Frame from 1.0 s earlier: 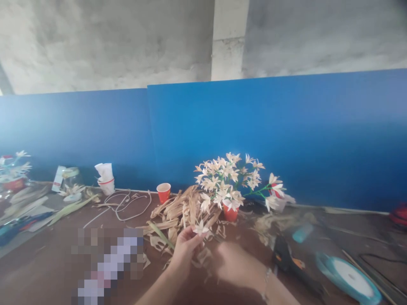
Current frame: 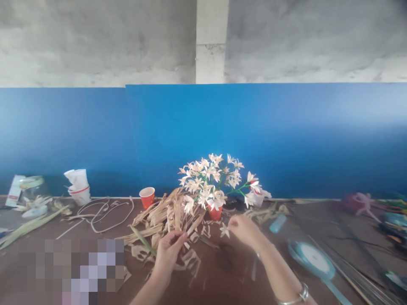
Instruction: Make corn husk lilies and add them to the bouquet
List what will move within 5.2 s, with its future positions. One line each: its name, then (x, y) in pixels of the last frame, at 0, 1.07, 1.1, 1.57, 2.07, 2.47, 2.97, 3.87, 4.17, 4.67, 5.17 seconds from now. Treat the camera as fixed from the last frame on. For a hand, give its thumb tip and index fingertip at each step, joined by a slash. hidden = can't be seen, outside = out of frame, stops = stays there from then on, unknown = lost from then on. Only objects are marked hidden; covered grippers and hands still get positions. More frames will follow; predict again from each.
small white corn husk lily: (225, 230) (203, 233) (203, 232) (228, 222) hidden hidden hidden hidden hidden hidden hidden
dark-handled scissors: hidden hidden hidden hidden hidden hidden hidden (206, 245) (204, 248) (196, 247) (197, 243)
pale corn husk strip: hidden hidden hidden hidden hidden (165, 223) (159, 219) (164, 217) (160, 217) (174, 222) (179, 227)
left hand: (187, 233)/(187, 239) (200, 247)/(198, 252) (200, 246)/(198, 251) (161, 219)/(157, 219) (154, 217)/(151, 210) (168, 229)/(166, 221) (163, 221)/(161, 218) (168, 221)/(169, 220) (165, 221)/(164, 219) (181, 230)/(177, 226) (191, 238)/(189, 237)
right hand: (233, 227)/(230, 232) (208, 230)/(208, 236) (209, 228)/(208, 235) (239, 222)/(234, 227) (234, 228)/(231, 224) (230, 250)/(222, 246) (228, 244)/(218, 240) (197, 252)/(203, 251) (205, 263)/(202, 254) (188, 250)/(190, 239) (187, 243)/(192, 234)

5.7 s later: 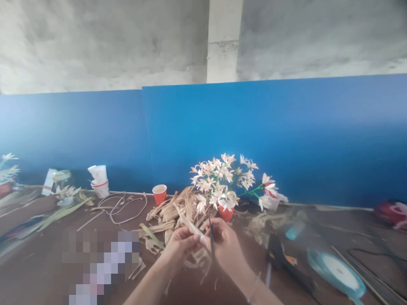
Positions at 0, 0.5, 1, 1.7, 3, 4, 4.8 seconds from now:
dark-handled scissors: (212, 240) (189, 246) (208, 239) (216, 239) (216, 266) stops
pale corn husk strip: (194, 230) (192, 231) (190, 229) (183, 225) (190, 227) stops
left hand: (201, 236)/(200, 237) (199, 235)/(199, 241) (202, 239)/(199, 240) (195, 227)/(193, 232) (200, 230)/(199, 234) (198, 230)/(199, 226) (195, 234)/(200, 230)
right hand: (203, 236)/(206, 230) (207, 251)/(195, 242) (206, 242)/(204, 232) (208, 236)/(209, 226) (205, 265)/(204, 267) (205, 267)/(206, 270) (205, 274)/(207, 275)

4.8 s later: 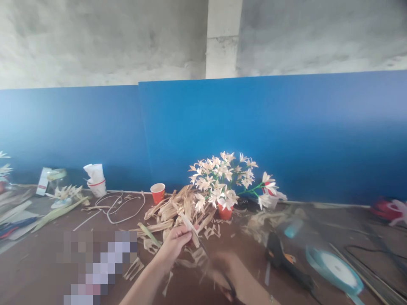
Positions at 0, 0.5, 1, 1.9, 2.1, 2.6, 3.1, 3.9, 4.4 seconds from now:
dark-handled scissors: (212, 263) (212, 263) (214, 269) (216, 273) (216, 273) (215, 269) stops
left hand: (194, 233)/(199, 229) (195, 234)/(200, 234) (190, 227)/(189, 233) stops
right hand: (204, 273)/(207, 274) (207, 277)/(209, 275) (208, 280)/(209, 277) (208, 275)/(211, 281) (207, 279)/(209, 281) (206, 280)/(208, 277) (207, 278)/(208, 275) (206, 280)/(207, 275) (203, 275)/(205, 271)

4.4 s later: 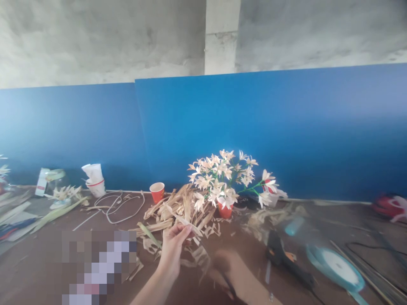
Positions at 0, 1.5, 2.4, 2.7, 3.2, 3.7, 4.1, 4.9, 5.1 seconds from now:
dark-handled scissors: (215, 265) (215, 266) (218, 267) (218, 267) (217, 267) (220, 258) (220, 253) stops
left hand: (192, 226)/(189, 232) (190, 226)/(187, 230) (192, 228)/(190, 232) (194, 230)/(190, 234) (194, 230)/(191, 235) (180, 234)/(184, 225) (195, 259)/(198, 260) (185, 265)/(191, 267) (184, 259)/(190, 261)
right hand: (203, 275)/(205, 270) (205, 273)/(207, 271) (211, 276)/(213, 275) (212, 276)/(214, 275) (214, 279)/(214, 274) (219, 261)/(218, 262) (219, 258)/(217, 257) stops

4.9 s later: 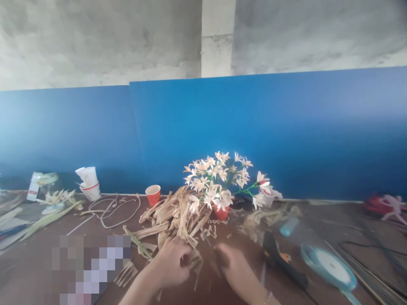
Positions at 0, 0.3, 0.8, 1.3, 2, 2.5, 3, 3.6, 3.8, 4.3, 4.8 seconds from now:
dark-handled scissors: (216, 254) (215, 254) (217, 254) (217, 253) (222, 244) (217, 245) (231, 243) (226, 244) (226, 241) (222, 239) (213, 271)
pale corn husk strip: hidden hidden hidden hidden (191, 224) (205, 246) (215, 247) (209, 249) (209, 249) (206, 250) (189, 232)
left hand: (180, 269)/(187, 271) (180, 262)/(186, 265) (186, 261)/(195, 263) (196, 273)/(202, 281) (189, 233)/(194, 236) (202, 251)/(203, 240) (210, 253)/(208, 256) (207, 246)/(203, 257) (207, 248)/(204, 258) (208, 248)/(200, 257) (189, 230)/(184, 243)
right hand: (214, 256)/(215, 262) (215, 258)/(214, 262) (216, 258)/(214, 258) (217, 257)/(213, 255) (221, 249)/(218, 244) (211, 253)/(212, 247) (225, 243)/(224, 243) (218, 247)/(219, 243) (216, 246)/(218, 242) (221, 235)/(217, 243) (203, 278)/(205, 274)

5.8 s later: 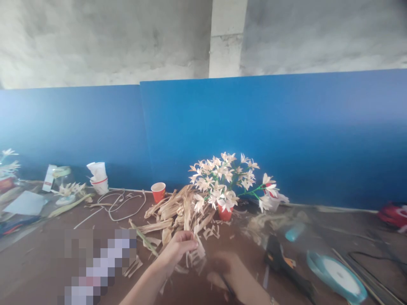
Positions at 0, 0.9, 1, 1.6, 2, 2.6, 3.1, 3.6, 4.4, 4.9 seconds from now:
dark-handled scissors: (218, 274) (212, 262) (211, 261) (211, 259) (211, 261) (214, 264) (216, 267) (219, 269) stops
pale corn husk strip: (198, 243) (193, 229) (192, 228) (191, 227) (191, 228) (191, 229) (192, 231) (193, 233) (192, 235) (193, 239)
left hand: (198, 243)/(195, 249) (194, 229)/(191, 235) (192, 229)/(191, 235) (193, 229)/(193, 233) (193, 230)/(194, 234) (193, 230)/(192, 237) (192, 233)/(191, 236) (192, 237)/(192, 239) (190, 240)/(192, 242) (194, 238)/(193, 241)
right hand: (209, 276)/(207, 270) (204, 270)/(203, 269) (204, 271)/(203, 269) (206, 268)/(204, 269) (205, 268)/(203, 270) (206, 271)/(207, 272) (209, 273)/(208, 273) (213, 278)/(212, 281) (216, 276)/(218, 286) (219, 278)/(219, 287)

